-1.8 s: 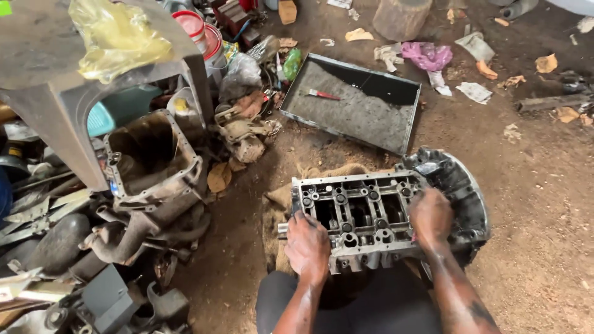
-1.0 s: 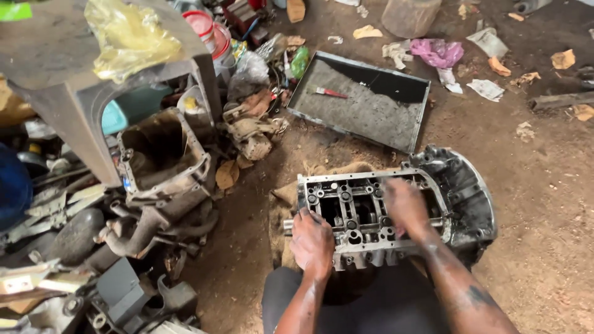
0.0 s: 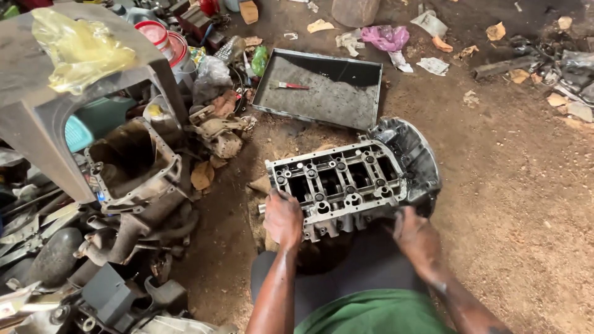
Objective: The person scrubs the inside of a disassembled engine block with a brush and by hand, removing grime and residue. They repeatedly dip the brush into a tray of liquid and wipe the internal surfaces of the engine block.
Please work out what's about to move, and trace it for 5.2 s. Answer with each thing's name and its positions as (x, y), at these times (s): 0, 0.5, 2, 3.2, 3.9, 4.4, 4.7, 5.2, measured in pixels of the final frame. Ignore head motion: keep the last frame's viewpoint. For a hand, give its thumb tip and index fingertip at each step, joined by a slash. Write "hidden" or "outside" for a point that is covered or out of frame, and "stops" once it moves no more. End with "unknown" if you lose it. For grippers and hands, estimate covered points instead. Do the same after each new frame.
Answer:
pink-handled knife: (401, 219) (335, 232) (318, 235) (366, 244) (435, 224) (448, 230) (395, 250) (413, 219)
right hand: (399, 214)/(400, 211) (340, 247)/(343, 237) (324, 239)/(312, 217) (366, 250)/(362, 238) (426, 230)/(422, 235) (441, 231)/(442, 224) (399, 260)/(398, 253) (410, 233)/(412, 209)

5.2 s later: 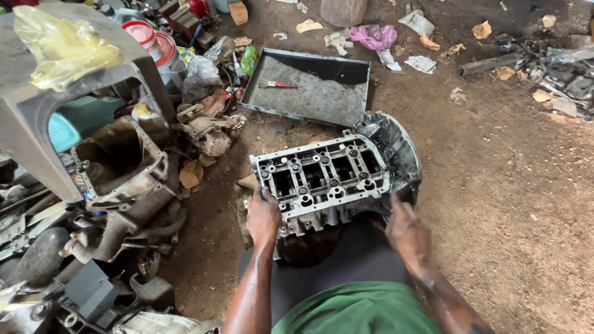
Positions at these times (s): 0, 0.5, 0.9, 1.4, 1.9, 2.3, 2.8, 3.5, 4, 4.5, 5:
pink-handled knife: (394, 206) (375, 213) (354, 203) (345, 149) (348, 151) (348, 152) (351, 132) (359, 120) (336, 134) (326, 132) (336, 125)
left hand: (265, 190)/(259, 190) (267, 190)/(263, 194) (356, 189)/(356, 193) (357, 148)/(363, 139) (362, 155)/(371, 144) (368, 161)/(372, 155) (366, 143)/(378, 147) (369, 140)/(387, 145) (354, 140)/(364, 139) (348, 137)/(360, 129) (355, 136)/(370, 133)
right hand: (392, 219)/(393, 195) (373, 222)/(373, 197) (359, 226)/(360, 200) (415, 148)/(410, 156) (419, 144)/(413, 151) (419, 144)/(413, 151) (419, 145)/(416, 149) (422, 143)/(418, 147) (422, 144)/(417, 152) stops

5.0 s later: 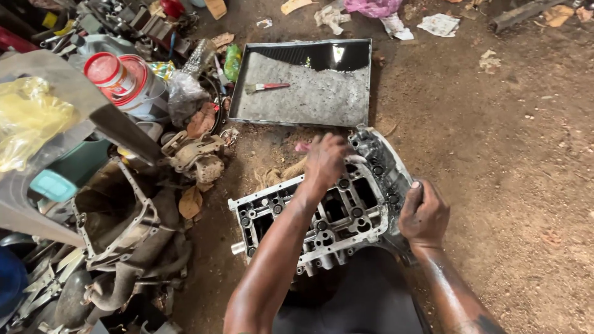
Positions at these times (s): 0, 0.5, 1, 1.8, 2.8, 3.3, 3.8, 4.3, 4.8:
pink-handled knife: (316, 148) (343, 177) (355, 218) (338, 224) (347, 219) (342, 215) (337, 221) (334, 215) (337, 199)
left hand: (339, 160)/(357, 153) (371, 199)/(383, 183) (364, 220)/(374, 214) (367, 229)/(368, 229) (377, 224)/(380, 217) (373, 225)/(373, 221) (368, 226)/(381, 214) (366, 212)/(370, 199) (372, 205)/(380, 192)

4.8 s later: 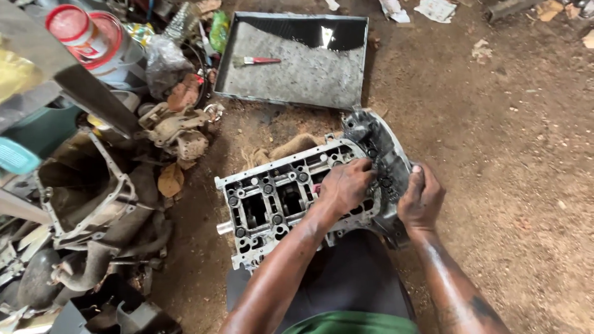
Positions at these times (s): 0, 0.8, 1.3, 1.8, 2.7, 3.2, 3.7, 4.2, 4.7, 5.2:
pink-handled knife: (332, 183) (333, 180) (326, 165) (326, 163) (334, 161) (342, 177) (212, 274) (216, 273) (218, 265) (218, 267)
left hand: (368, 190)/(377, 176) (359, 177)/(370, 162) (347, 152)/(356, 146) (347, 158)/(356, 149) (353, 162)/(361, 152) (343, 177)/(346, 170) (219, 275)/(216, 261) (224, 279)/(220, 261) (227, 264)/(223, 255) (228, 271)/(226, 262)
right hand: (419, 168)/(411, 163) (419, 166)/(410, 165) (420, 166)/(409, 163) (419, 168)/(411, 165) (417, 166)/(409, 166) (413, 166)/(409, 165) (403, 162)/(401, 168) (411, 159)/(407, 162) stops

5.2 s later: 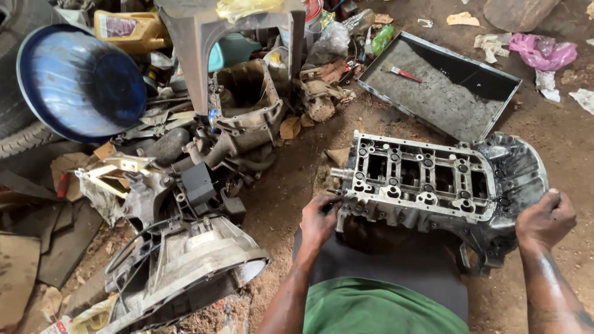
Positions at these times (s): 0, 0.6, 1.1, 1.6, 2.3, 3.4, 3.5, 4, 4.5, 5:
pink-handled knife: (329, 200) (344, 225) (354, 227) (357, 227) (362, 226) (400, 265) (409, 271) (432, 243) (436, 227) (433, 235)
left hand: (336, 207)/(336, 200) (351, 228)/(351, 221) (360, 232)/(361, 220) (366, 231)/(365, 218) (362, 238)/(372, 223) (403, 256)/(403, 244) (403, 257)/(397, 231) (347, 212)/(331, 203) (346, 222)/(336, 210) (353, 219)/(339, 207)
right hand: (552, 199)/(541, 206) (553, 193)/(541, 200) (548, 189)/(537, 195) (554, 187)/(542, 190) (562, 194)/(547, 200) (534, 201)/(545, 201) (492, 232)/(503, 225) (436, 260)/(436, 255) (434, 225)/(433, 221) (433, 235)/(430, 225)

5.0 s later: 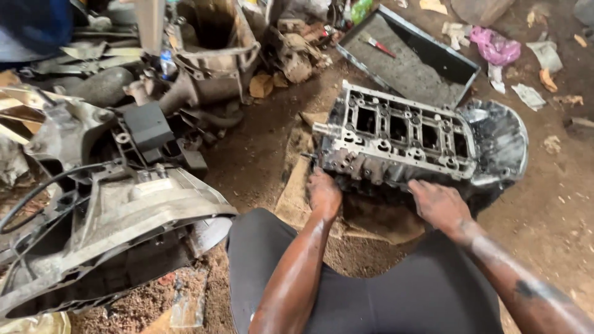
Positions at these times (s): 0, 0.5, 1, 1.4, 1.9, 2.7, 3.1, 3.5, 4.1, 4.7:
pink-handled knife: (416, 191) (409, 190) (401, 184) (401, 181) (392, 179) (436, 230) (473, 209) (468, 213) (469, 215) (474, 214)
right hand: (416, 191)/(413, 182) (408, 189)/(411, 187) (401, 189)/(404, 192) (400, 179)/(404, 181) (388, 179)/(391, 181) (444, 211)/(439, 207) (469, 210)/(474, 205) (470, 217)/(472, 215) (476, 216)/(477, 211) (479, 213)/(486, 214)

